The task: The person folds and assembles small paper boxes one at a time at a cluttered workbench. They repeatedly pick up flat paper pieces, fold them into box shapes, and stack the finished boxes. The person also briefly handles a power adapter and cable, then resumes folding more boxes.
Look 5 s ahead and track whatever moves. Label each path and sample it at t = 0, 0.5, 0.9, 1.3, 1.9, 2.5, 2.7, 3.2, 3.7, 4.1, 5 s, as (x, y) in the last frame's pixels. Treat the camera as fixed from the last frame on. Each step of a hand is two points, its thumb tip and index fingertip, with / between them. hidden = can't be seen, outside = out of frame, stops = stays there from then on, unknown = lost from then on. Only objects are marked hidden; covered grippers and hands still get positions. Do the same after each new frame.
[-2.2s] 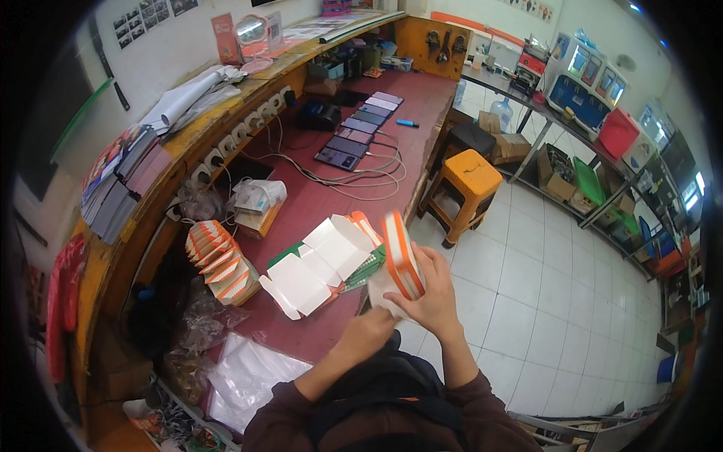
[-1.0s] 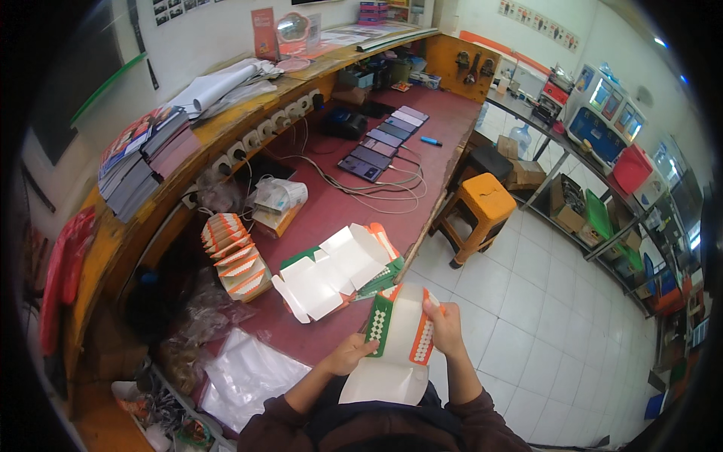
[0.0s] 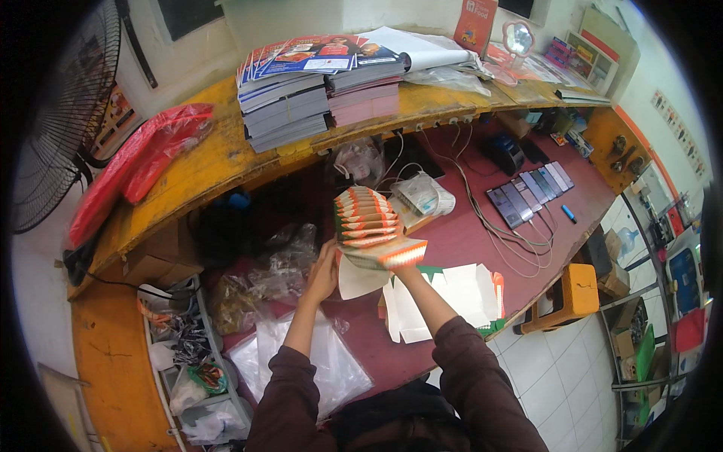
orange, green and white paper food box: (378, 262) (363, 267) (364, 274) stops
orange, green and white paper food box: (444, 301) (444, 301) (436, 301) (443, 304) (493, 305) (522, 371) (524, 366) (504, 369) (510, 358) (493, 371) (507, 364)
left hand: (333, 261)/(338, 243) (342, 256)/(324, 243) (405, 322)/(395, 308) (444, 331)/(442, 311) (475, 311)/(475, 313) (503, 364)/(502, 358) (507, 388)/(510, 382) (499, 380)/(504, 356) (487, 355)/(492, 344) (496, 399)/(503, 391) (501, 371)/(501, 355)
right hand: (377, 241)/(399, 214) (381, 258)/(391, 235) (471, 318)/(497, 303) (478, 315)/(484, 312) (496, 343)/(509, 335) (514, 381)/(523, 379) (513, 390)/(518, 392) (494, 391)/(511, 376) (513, 374)/(522, 369) (526, 375)/(521, 376) (482, 413)/(512, 380)

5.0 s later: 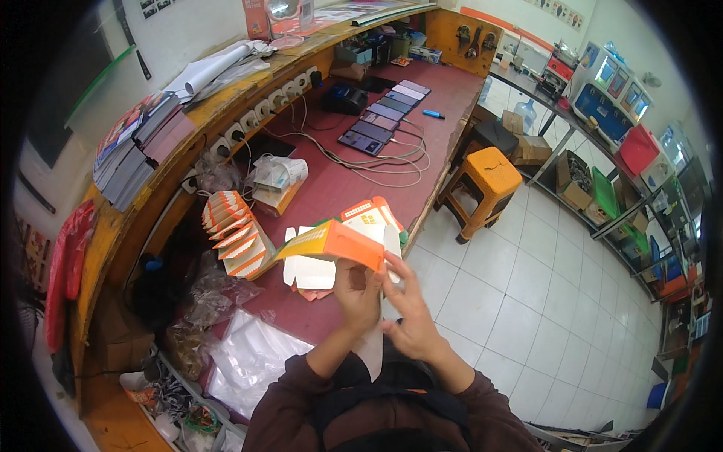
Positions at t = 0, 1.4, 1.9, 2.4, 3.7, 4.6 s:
orange, green and white paper food box: (345, 251) (377, 247) (384, 267) (391, 289) (365, 261) (357, 296)
left hand: (377, 267)/(368, 253) (379, 271)/(389, 257) (394, 268)/(399, 255) (399, 279)/(396, 274) (371, 301)/(359, 262) (413, 285)/(403, 268)
right hand: (376, 314)/(384, 268) (386, 306)/(383, 286) (418, 277)/(423, 270) (424, 276)/(428, 272) (390, 313)/(384, 297) (422, 278)/(424, 275)

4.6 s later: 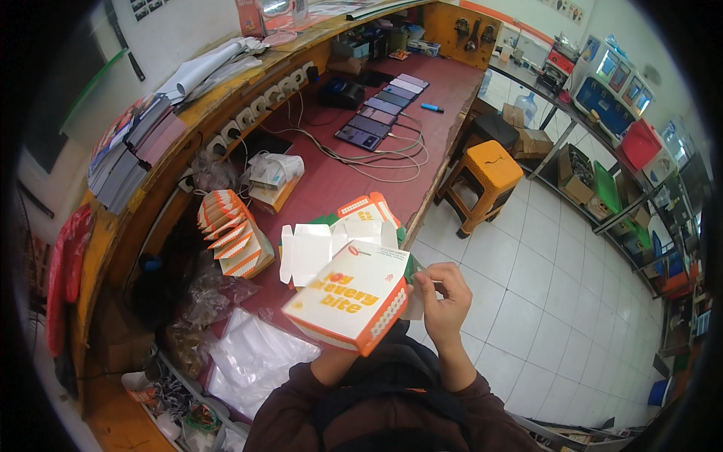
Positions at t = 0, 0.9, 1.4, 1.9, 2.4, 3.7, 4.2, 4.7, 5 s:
orange, green and white paper food box: (350, 296) (346, 271) (352, 286) (366, 268) (366, 310) (365, 298) (376, 270) (390, 314) (392, 318)
left hand: (408, 285)/(397, 267) (363, 266)/(363, 257) (392, 284)/(387, 266) (413, 289)/(412, 267) (407, 285)/(404, 270) (397, 287)/(392, 274) (405, 299)/(401, 292) (380, 286)/(378, 283) (386, 285)/(372, 297)
right hand: (417, 277)/(419, 274) (386, 297)/(386, 264) (403, 273)/(405, 254) (425, 266)/(424, 267) (413, 276)/(417, 272) (403, 290)/(413, 273) (396, 289)/(413, 253) (388, 293)/(402, 295) (405, 293)/(415, 300)

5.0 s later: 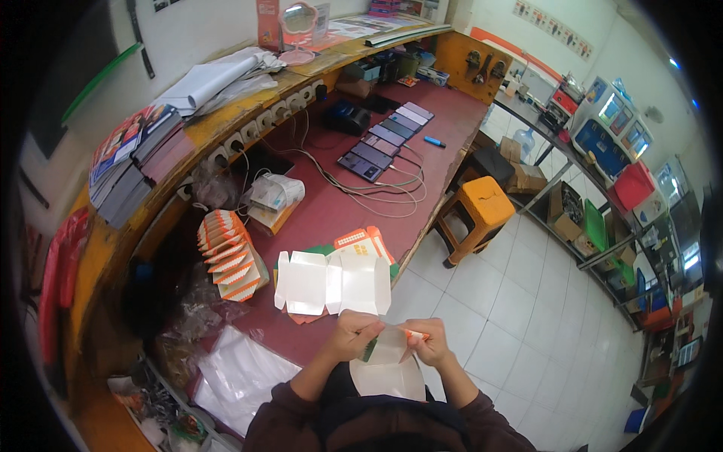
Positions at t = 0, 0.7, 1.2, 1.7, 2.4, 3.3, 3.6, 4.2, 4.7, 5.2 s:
orange, green and white paper food box: (387, 362) (356, 334) (269, 285) (251, 268) (244, 280) stops
orange, green and white paper food box: (332, 282) (332, 282) (332, 282) (332, 282) (318, 283) (354, 321) (367, 325) (376, 305) (359, 306) (351, 315)
left hand: (383, 329)/(367, 337) (340, 335)/(352, 331) (232, 282)/(222, 264) (238, 279)/(215, 265) (367, 315)/(357, 295) (383, 333)/(382, 326) (392, 340)/(392, 331) (359, 309)/(353, 296) (388, 326)/(384, 320) (379, 317)/(372, 306)
right hand: (398, 336)/(406, 342) (383, 351)/(378, 338) (265, 273)/(263, 247) (256, 253)/(263, 234) (366, 304)/(375, 288) (397, 329)/(398, 326) (407, 333)/(407, 332) (395, 332)/(401, 310) (413, 321)/(415, 317) (372, 360)/(380, 322)

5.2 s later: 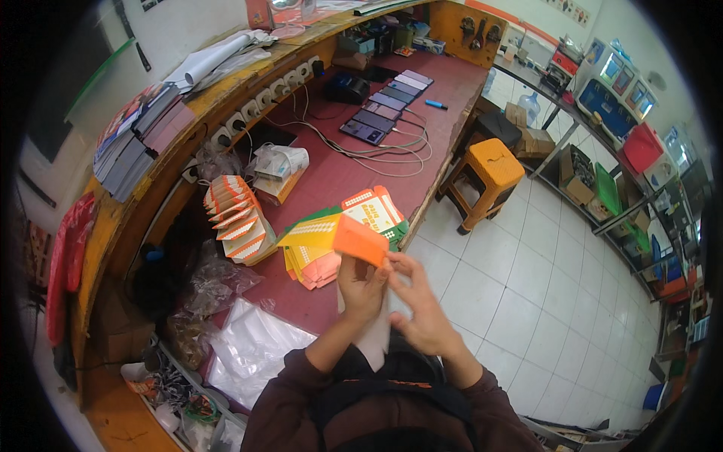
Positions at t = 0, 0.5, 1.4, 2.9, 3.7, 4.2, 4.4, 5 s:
orange, green and white paper food box: (352, 249) (363, 233) (400, 259) (368, 243) (348, 254) (346, 284) (345, 270) (367, 283)
left hand: (386, 260)/(378, 249) (420, 291)/(410, 284) (365, 250)/(378, 238) (404, 284)/(399, 265) (393, 264)/(390, 246) (398, 279)/(393, 266) (394, 276)/(389, 266) (408, 287)/(402, 266)
right hand: (381, 308)/(387, 262) (425, 270)/(427, 271) (420, 278)/(425, 258) (395, 294)/(397, 274) (424, 273)/(429, 266) (413, 283)/(419, 276) (401, 290)/(404, 266) (418, 272)/(420, 258)

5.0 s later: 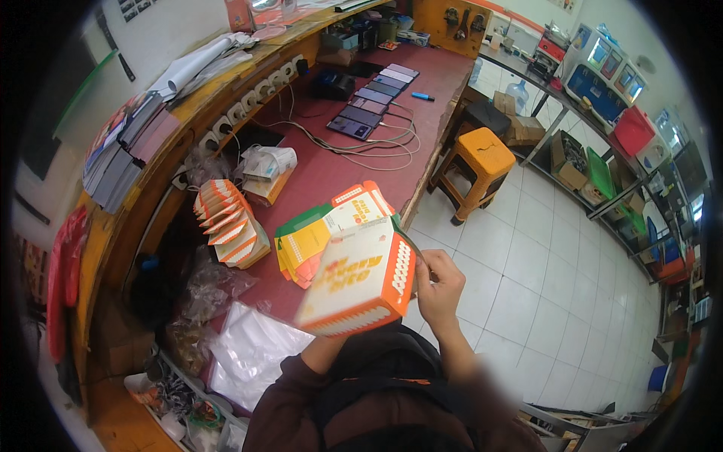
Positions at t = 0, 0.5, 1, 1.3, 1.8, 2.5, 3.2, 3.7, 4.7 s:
orange, green and white paper food box: (359, 279) (342, 273) (334, 268) (326, 242) (405, 266) (361, 323) (325, 276) (266, 235) (251, 245)
left hand: (400, 281)/(394, 260) (394, 275)/(395, 259) (399, 278)/(398, 262) (380, 262)/(377, 248) (406, 324)/(405, 317) (351, 275)/(342, 293) (273, 285)/(280, 287) (229, 252)/(220, 237) (234, 262)/(217, 271)
right hand: (410, 265)/(411, 252) (403, 266)/(408, 264) (404, 270)/(411, 272) (379, 288)/(381, 267) (408, 252)/(426, 240) (374, 298)/(380, 296) (339, 284)/(338, 273) (255, 227)/(249, 201) (360, 224)/(374, 202)

